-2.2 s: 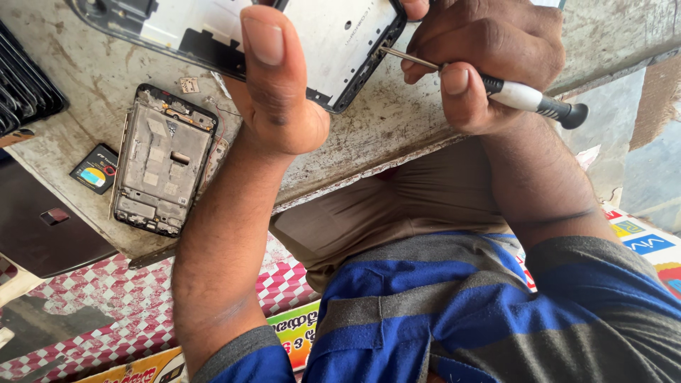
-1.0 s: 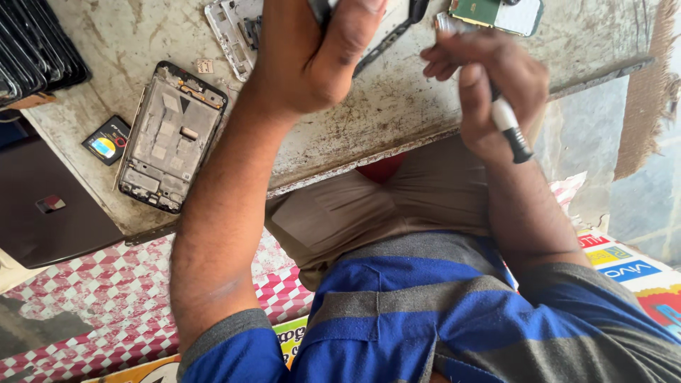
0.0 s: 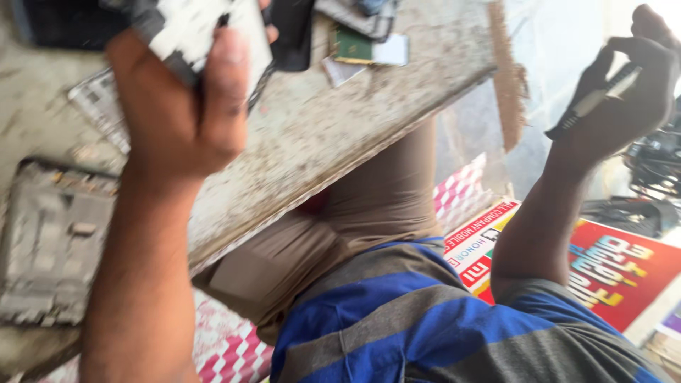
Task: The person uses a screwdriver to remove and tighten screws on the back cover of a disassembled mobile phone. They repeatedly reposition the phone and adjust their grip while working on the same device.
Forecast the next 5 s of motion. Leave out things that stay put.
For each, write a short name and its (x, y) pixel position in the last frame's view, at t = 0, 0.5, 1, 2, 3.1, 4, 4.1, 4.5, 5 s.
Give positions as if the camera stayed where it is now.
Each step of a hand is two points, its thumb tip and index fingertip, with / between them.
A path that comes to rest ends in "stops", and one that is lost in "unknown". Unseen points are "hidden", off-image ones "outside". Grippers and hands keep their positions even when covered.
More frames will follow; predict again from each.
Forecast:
black phone frame with silver backplate: (200, 37) (214, 11) (191, 33) (227, 49) (263, 99) (300, 108) (306, 108) (324, 116) hidden
black and white precision screwdriver: (598, 96) (541, 90) (554, 153) (377, 76) (356, 109) (395, 128) (392, 124) (395, 117) (399, 114)
left hand: (235, 40)/(250, 22) (242, 32)/outside (212, 45)/(242, 42) (209, 27)/(239, 6) (258, 107)/(229, 39) (298, 137)/(279, 72) (303, 143)/(289, 73) (306, 135)/(308, 79) (309, 106)/(313, 71)
right hand: (608, 55)/(614, 41) (532, 57)/(529, 57) (571, 125)/(549, 92) (331, 56)/(332, 40) (313, 83)/(306, 68) (361, 118)/(369, 105) (357, 119)/(363, 107) (354, 112)/(360, 100) (361, 107)/(367, 103)

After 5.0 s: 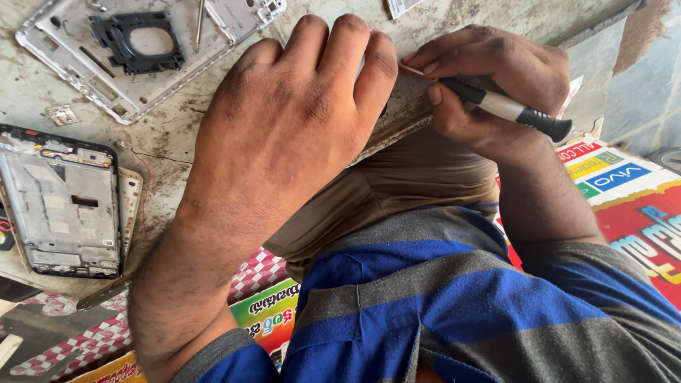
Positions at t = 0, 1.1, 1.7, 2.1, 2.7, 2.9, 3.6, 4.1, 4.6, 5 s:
black and white precision screwdriver: (487, 100) (524, 67) (517, 71) (530, 64) (509, 88) (522, 65) (509, 78) (525, 61) (523, 66) (509, 82)
left hand: (353, 81)/(366, 29) (364, 74)/(382, 23) (362, 73)/(382, 23) (363, 71)/(385, 18) (369, 68)/(380, 17) (366, 68)/(380, 20) (365, 67)/(377, 9) (369, 65)/(380, 16) (367, 65)/(378, 21) (367, 70)/(371, 30)
right hand: (431, 80)/(441, 75) (465, 69)/(463, 69) (457, 66)/(459, 66) (469, 70)/(461, 67) (454, 72)/(453, 66) (460, 69)/(458, 67) (451, 70)/(454, 69) (457, 67)/(460, 68) (454, 69)/(458, 70) (451, 70)/(457, 72)

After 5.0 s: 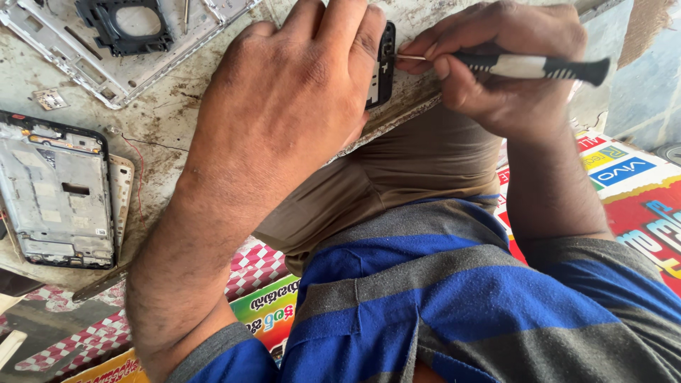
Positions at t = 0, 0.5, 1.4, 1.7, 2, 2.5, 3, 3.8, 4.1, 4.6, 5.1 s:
black phone frame with silver backplate: (379, 70) (375, 72) (383, 74) (385, 77) (385, 77) (386, 81) (384, 84) (384, 85) (383, 85) (383, 89) (384, 92)
black and white precision screwdriver: (500, 65) (490, 71) (463, 103) (469, 102) (472, 102) (472, 99) (475, 96) (466, 101) (467, 101) (460, 106) (460, 110)
left hand: (355, 57)/(357, 15) (364, 100)/outside (348, 62)/(337, 53) (348, 59)/(333, 57) (351, 60)/(336, 60) (359, 63)/(336, 64) (354, 65)/(337, 62) (357, 66)/(337, 63) (355, 69)/(336, 66) (356, 71)/(335, 69) (350, 72)/(331, 64)
right hand: (441, 55)/(447, 57) (432, 53)/(442, 52) (410, 78)/(417, 63) (414, 76)/(423, 61) (416, 76)/(424, 64) (416, 73)/(424, 65) (417, 76)/(422, 66) (413, 77)/(418, 72) (412, 75)/(418, 69) (407, 79)/(411, 74) (408, 86)/(410, 78)

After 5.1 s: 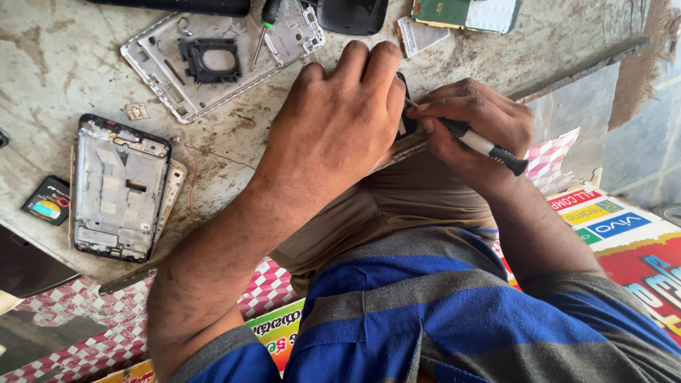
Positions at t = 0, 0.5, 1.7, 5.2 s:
left hand: (380, 100)/(366, 92) (378, 100)/(364, 92) (378, 105)/(367, 81) (338, 68)/(327, 85)

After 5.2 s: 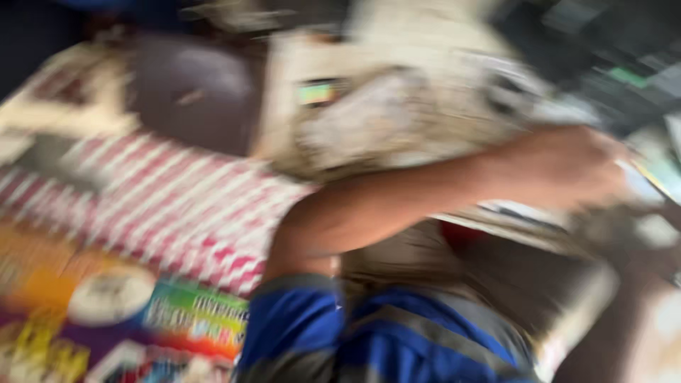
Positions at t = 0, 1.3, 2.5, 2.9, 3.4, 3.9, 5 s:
black phone frame with silver backplate: hidden (630, 252) (599, 226) (599, 224) (605, 224) (602, 226) (619, 233)
black and white precision screwdriver: hidden outside outside (672, 299) (671, 299) (668, 299) (674, 304)
left hand: (603, 183)/(583, 184) (643, 226)/(648, 219) (623, 221)/(652, 190) (638, 203)/(665, 201) (631, 215)/(668, 209) (627, 212)/(654, 207) (595, 232)/(673, 212)

